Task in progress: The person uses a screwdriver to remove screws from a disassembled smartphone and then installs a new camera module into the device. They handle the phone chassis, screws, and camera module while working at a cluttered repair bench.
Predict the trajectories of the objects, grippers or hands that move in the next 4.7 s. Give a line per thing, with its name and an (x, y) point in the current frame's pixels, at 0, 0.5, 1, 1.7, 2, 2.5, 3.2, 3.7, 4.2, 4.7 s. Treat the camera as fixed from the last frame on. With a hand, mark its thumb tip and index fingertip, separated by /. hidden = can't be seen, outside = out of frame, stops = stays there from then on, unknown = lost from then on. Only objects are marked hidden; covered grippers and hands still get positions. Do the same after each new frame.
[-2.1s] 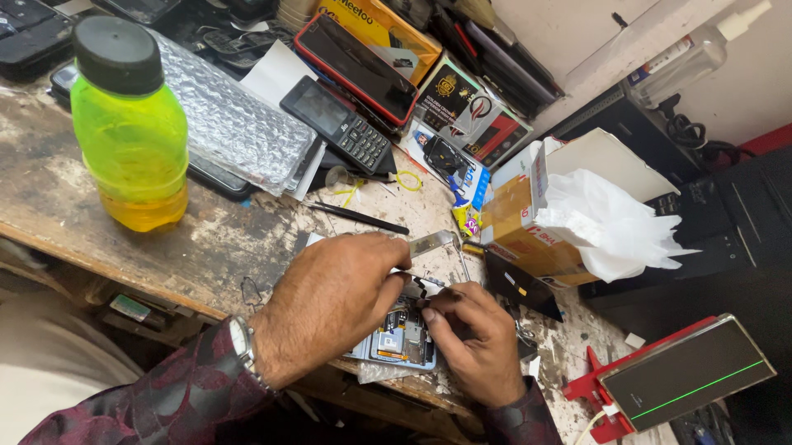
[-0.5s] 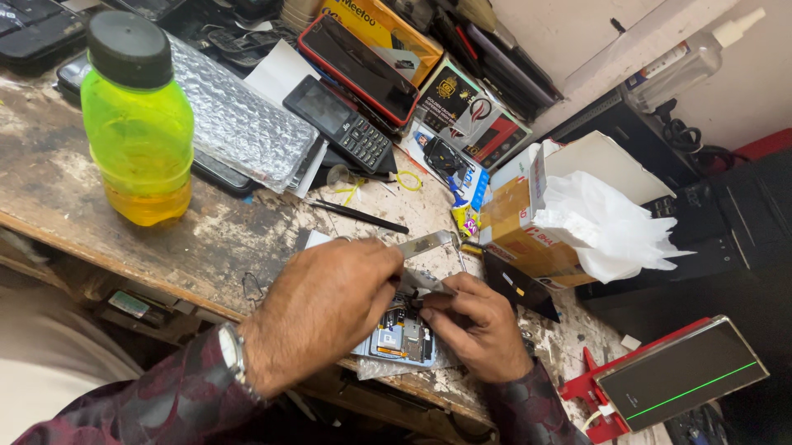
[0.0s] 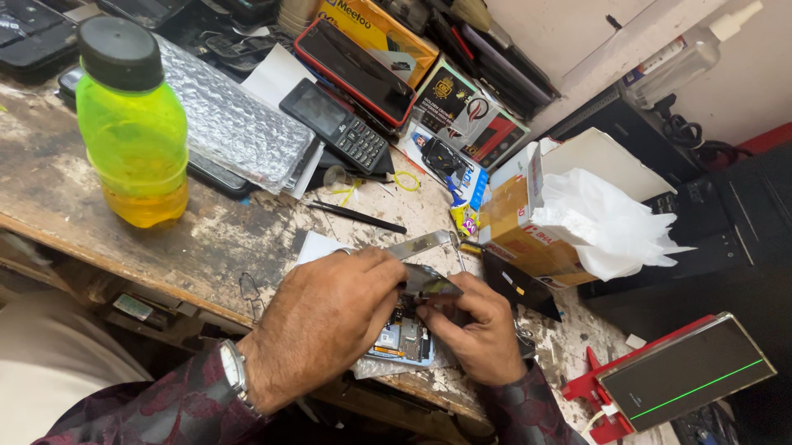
black phone cover panel with two camera rings: (421, 279) (418, 280) (416, 284) (413, 296) (407, 296) (407, 310) (376, 316) (374, 323) (358, 353) (354, 386)
left hand: (393, 297)/(392, 285) (388, 291)/(386, 279) (385, 295)/(381, 282) (381, 310)/(384, 294) (363, 330)/(385, 299) (367, 362)/(397, 282) (348, 301)/(393, 333) (336, 289)/(387, 326) (343, 363)/(353, 356) (362, 380)/(388, 349)
right hand: (425, 315)/(425, 301) (424, 314)/(423, 300) (431, 320)/(428, 304) (433, 325)/(430, 308) (446, 327)/(439, 316) (437, 336)/(434, 345) (450, 338)/(443, 319) (431, 347)/(431, 343) (423, 363)/(435, 356) (397, 386)/(411, 374)

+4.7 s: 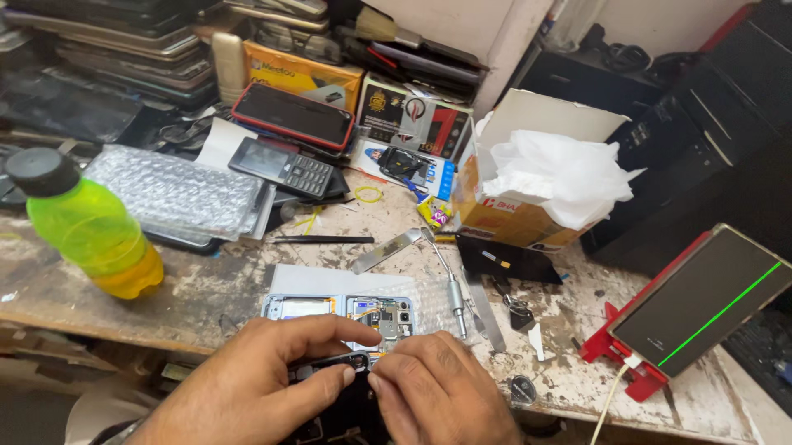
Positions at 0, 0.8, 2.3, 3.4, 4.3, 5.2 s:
black phone cover panel with two camera rings: (337, 389) (331, 404) (328, 412) (336, 415) (343, 426) (350, 295)
left hand: (343, 382)/(370, 349) (343, 375)/(357, 345) (336, 367)/(331, 335) (332, 384)/(328, 339) (343, 394)/(333, 359) (329, 314)/(343, 284)
right hand: (380, 381)/(385, 365) (373, 387)/(372, 374) (363, 395)/(359, 375) (363, 395)/(368, 390) (370, 391)/(370, 389) (412, 297)/(406, 284)

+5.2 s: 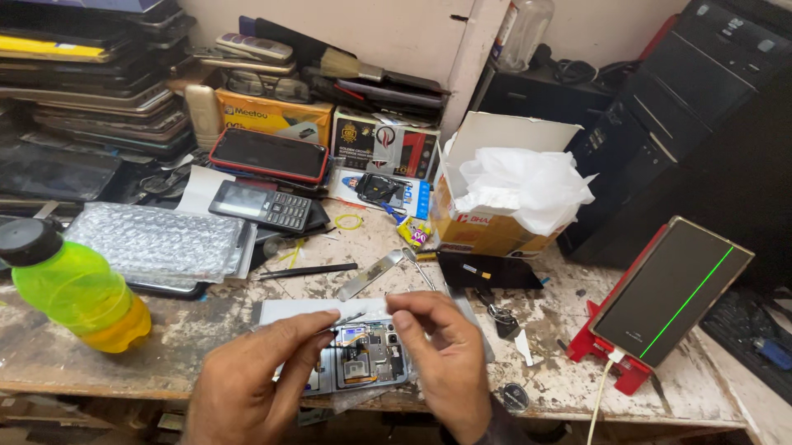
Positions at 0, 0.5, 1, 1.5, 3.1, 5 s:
black phone cover panel with two camera rings: (337, 323) (357, 307) (353, 319) (361, 345) (368, 381) hidden
left hand: (318, 343)/(328, 312) (340, 336)/(356, 305) (353, 369)/(372, 331) (360, 385)/(369, 303) (335, 389)/(357, 340) (390, 436)/(405, 404)
right hand: (397, 318)/(391, 305) (417, 329)/(409, 316) (399, 343)/(397, 322) (409, 336)/(402, 324) (414, 402)/(414, 388) (447, 415)/(465, 411)

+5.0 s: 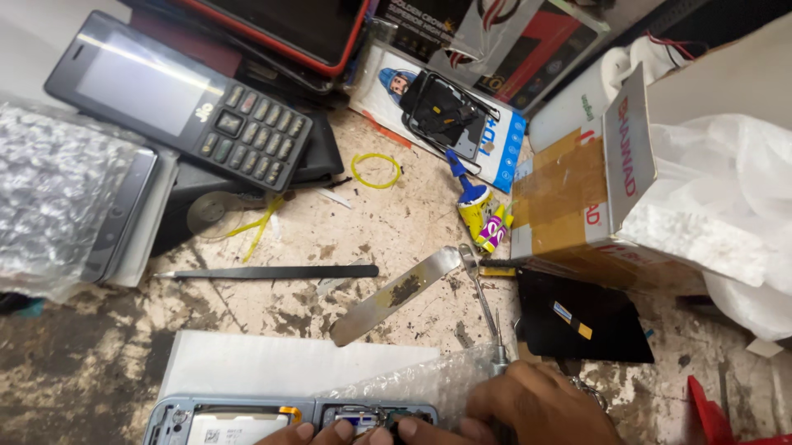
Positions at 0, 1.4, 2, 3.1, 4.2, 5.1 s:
left hand: outside/(391, 428) (384, 441)/(409, 415) outside/(390, 425) outside/(400, 437) unknown
right hand: (440, 444)/(461, 435) (485, 396)/(437, 418) (469, 411)/(429, 424) (487, 415)/(467, 399) outside/(448, 439) (424, 427)/(427, 409)

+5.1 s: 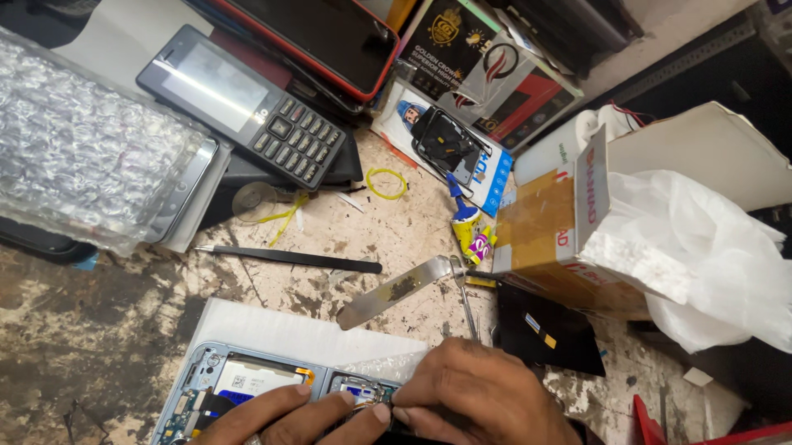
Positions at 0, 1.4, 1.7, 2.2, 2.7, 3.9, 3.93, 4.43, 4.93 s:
black phone cover panel with two camera rings: (396, 439) hidden (416, 440) (421, 439) (421, 443) (418, 433) (417, 433) (412, 432) (400, 437)
left hand: outside/(371, 428) outside/(383, 421) outside/(384, 422) outside/(386, 425) outside/(379, 422) outside/(384, 423) outside/(383, 421) (372, 443)/(377, 398) outside/(385, 432)
right hand: (405, 418)/(409, 401) (414, 423)/(439, 402) (407, 418)/(433, 404) (401, 413)/(424, 392) (399, 405)/(421, 382) (403, 398)/(422, 382) (402, 398)/(420, 382) (398, 396)/(421, 380) (424, 375)/(418, 366)

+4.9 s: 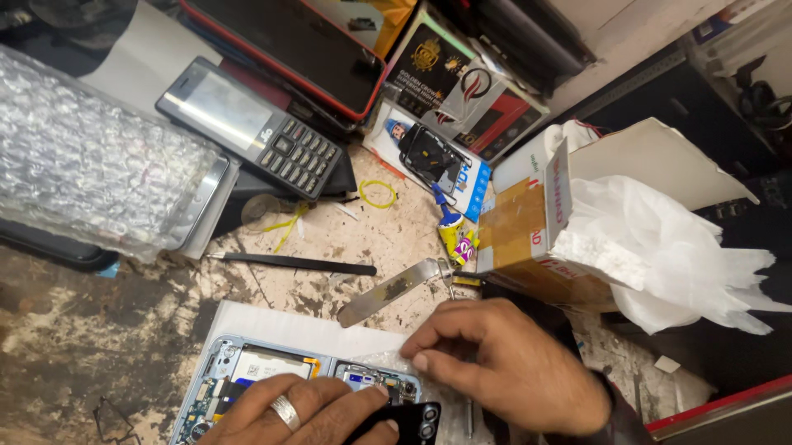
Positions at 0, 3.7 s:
black phone cover panel with two camera rings: (398, 426) outside
left hand: outside/(385, 422) outside/(350, 431)
right hand: (419, 367)/(412, 359) (399, 396)/(407, 381)

